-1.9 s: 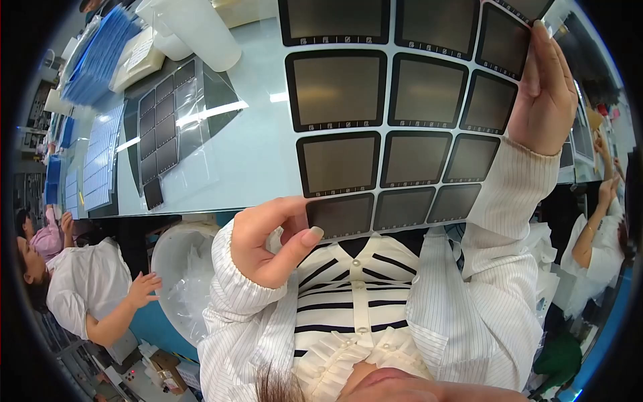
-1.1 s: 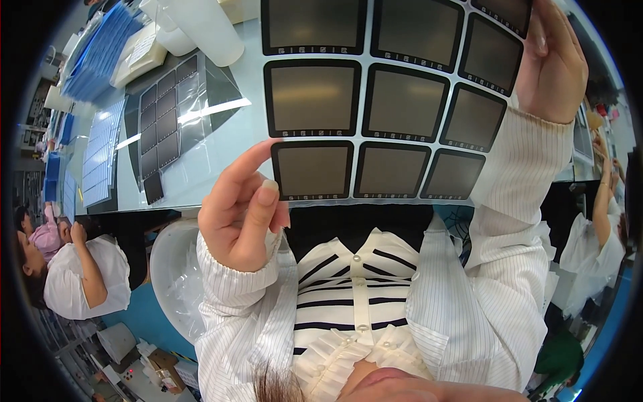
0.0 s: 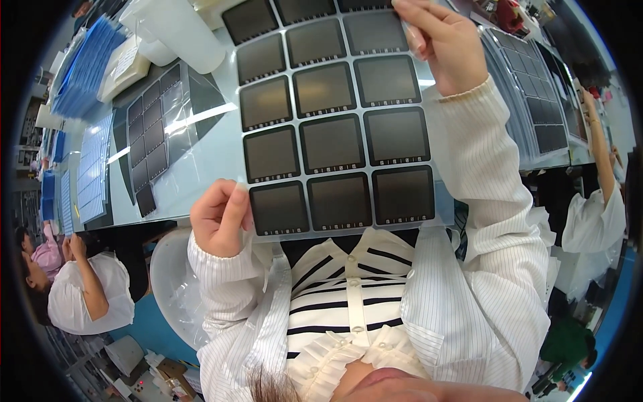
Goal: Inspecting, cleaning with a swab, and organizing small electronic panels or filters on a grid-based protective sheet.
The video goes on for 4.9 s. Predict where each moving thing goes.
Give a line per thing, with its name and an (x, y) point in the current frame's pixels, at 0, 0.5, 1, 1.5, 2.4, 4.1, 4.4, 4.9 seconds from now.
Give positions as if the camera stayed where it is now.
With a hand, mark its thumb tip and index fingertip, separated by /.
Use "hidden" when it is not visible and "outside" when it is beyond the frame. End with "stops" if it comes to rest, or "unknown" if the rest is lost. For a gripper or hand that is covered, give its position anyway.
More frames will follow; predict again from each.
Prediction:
clear sheet of black panels: (323, 90) (334, 118) (337, 129) (328, 151) (312, 136) (303, 150) (305, 151) (314, 148)
crumpled white wiping cloth: hidden hidden (421, 42) (421, 42) (421, 42) (348, 70) (334, 69) (338, 40)
left hand: (234, 187)/(245, 200) (256, 198)/(259, 221) (261, 211)/(262, 231) (263, 240)/(255, 253) (253, 208)/(260, 219) (248, 207)/(249, 225) (249, 206)/(250, 226) (254, 206)/(253, 229)
right hand: (402, 2)/(395, 7) (397, 42)/(390, 42) (403, 51)/(394, 49) (399, 67)/(390, 67) (372, 58)/(369, 71) (359, 90)/(356, 74) (342, 102)/(341, 86) (337, 75)/(338, 60)

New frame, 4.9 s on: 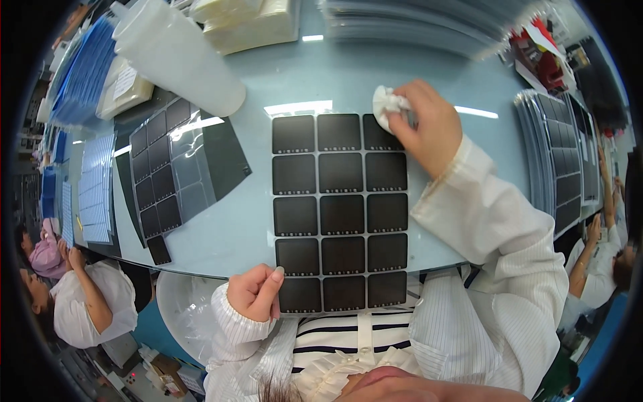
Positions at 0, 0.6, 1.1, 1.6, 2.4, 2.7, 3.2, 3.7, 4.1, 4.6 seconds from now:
clear sheet of black panels: (342, 214) (343, 217) (343, 207) (349, 195) (350, 194) (343, 198) (349, 196) (357, 193) (353, 185) (351, 182)
crumpled white wiping cloth: (389, 107) (271, 171) (366, 119) (382, 228) (333, 293) (351, 213) (298, 221) (404, 238) (391, 283) (426, 203)
left hand: (278, 273)/(277, 293) (282, 272)/(280, 295) (282, 265)/(281, 286) (288, 245)/(285, 259) (277, 268)/(260, 239) (285, 267)/(269, 239) (283, 265)/(263, 237) (283, 270)/(262, 237) stops
right hand: (378, 143)/(381, 124) (297, 163)/(289, 145) (363, 135)/(365, 114) (399, 225)/(396, 210) (358, 271)/(351, 256) (361, 209)/(363, 191) (309, 217)/(310, 195) (408, 231)/(412, 218) (409, 270)/(403, 259) (420, 220)/(419, 201)

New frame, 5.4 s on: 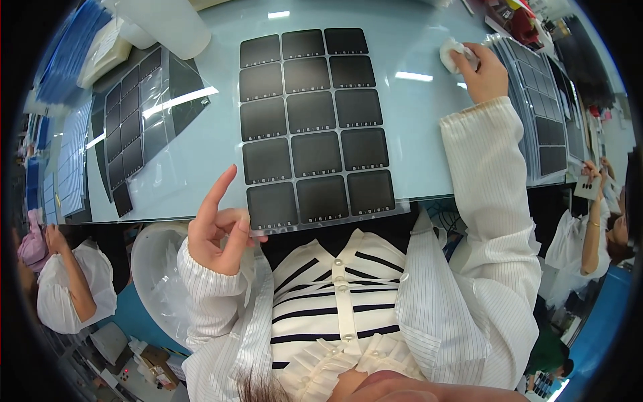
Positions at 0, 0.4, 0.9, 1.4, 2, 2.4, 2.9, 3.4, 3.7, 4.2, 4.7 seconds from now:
clear sheet of black panels: (310, 114) (308, 115) (304, 139) (315, 176) (326, 185) (326, 182) (347, 181) (389, 147) (538, 131) (534, 107) (538, 108)
left hand: (241, 220)/(228, 171) (243, 176)/(226, 133) (237, 205)/(225, 161) (245, 255)/(222, 186) (252, 261)/(231, 189) (261, 257)/(239, 185) (293, 258)/(267, 183) (279, 225)/(280, 188) (275, 198)/(282, 169) (276, 179)/(282, 155) (278, 180)/(285, 154)
right hand: (454, 55)/(465, 44) (448, 147)/(438, 113) (405, 170)/(400, 131) (415, 207)/(427, 141) (425, 225)/(452, 153) (422, 215)/(445, 149) (397, 282)/(388, 260) (472, 217)/(472, 188) (570, 201)/(572, 196) (563, 166)/(563, 169) (579, 156)/(586, 156)

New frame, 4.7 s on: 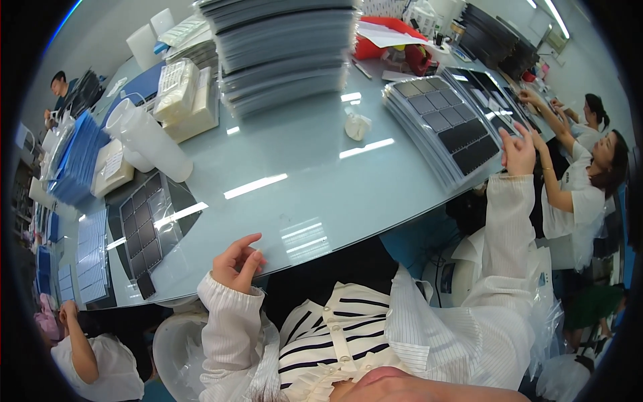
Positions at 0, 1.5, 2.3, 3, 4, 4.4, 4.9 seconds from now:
clear sheet of black panels: hidden (283, 248) (303, 247) (315, 242) (292, 250) (287, 250) (266, 258)
left hand: (255, 255)/(257, 237) (231, 269)/(244, 243) (262, 282)/(215, 237) (261, 284)/(230, 241) (242, 292)/(207, 253) (235, 289)/(200, 252) (214, 289)/(178, 257)
right hand: (498, 129)/(509, 123) (336, 206)/(320, 200) (361, 218)/(364, 226) (372, 213)/(378, 217) (355, 224)/(363, 226) (350, 230)/(357, 231) (330, 240)/(338, 241)

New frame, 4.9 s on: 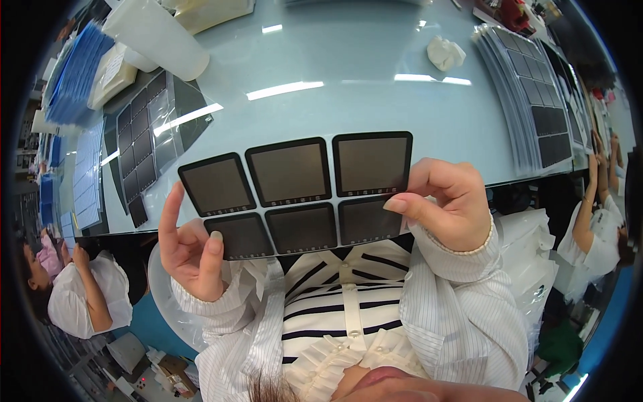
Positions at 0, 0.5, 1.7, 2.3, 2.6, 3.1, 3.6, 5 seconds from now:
clear sheet of black panels: (296, 206) (289, 206) (272, 185) (296, 183) (299, 170) (297, 181) (296, 181) (282, 169)
left hand: (215, 235)/(170, 187) (209, 240)/(159, 191) (188, 216)/(156, 182) (216, 201)/(188, 165) (232, 184)/(210, 150) (236, 189)/(223, 156) (234, 185)/(219, 154) (206, 223)/(208, 203)
right hand: (396, 200)/(405, 204) (386, 205)/(395, 206) (397, 157)/(393, 144) (387, 153)/(390, 139) (379, 142)/(382, 121) (400, 143)/(400, 124) (399, 142)/(399, 124) (424, 73)/(413, 57)

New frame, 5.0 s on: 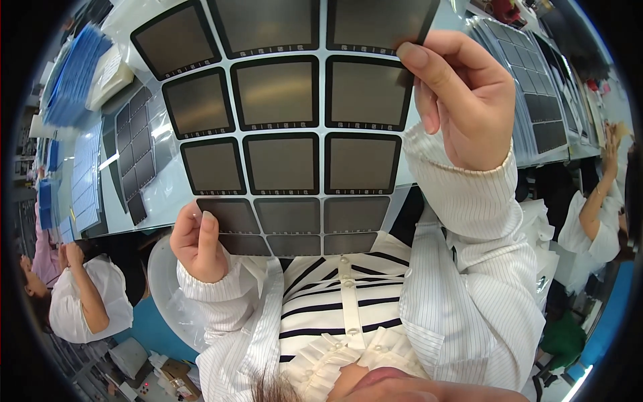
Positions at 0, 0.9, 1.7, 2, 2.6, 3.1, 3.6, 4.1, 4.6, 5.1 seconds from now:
clear sheet of black panels: (281, 156) (293, 147) (293, 99) (310, 73) (345, 50) (315, 84) (265, 74) (253, 66) (281, 101) (295, 114)
left hand: (206, 217)/(207, 197) (217, 231)/(217, 207) (209, 225)/(203, 193) (212, 214)/(205, 181) (230, 201)/(222, 165) (233, 209)/(216, 161) (190, 209)/(170, 165) (181, 209)/(160, 165) (220, 201)/(208, 161) (267, 202)/(246, 181)
right hand: (416, 57)/(405, 44) (430, 16)/(421, 18) outside outside outside outside outside outside outside/(334, 13) (375, 155)/(383, 169)

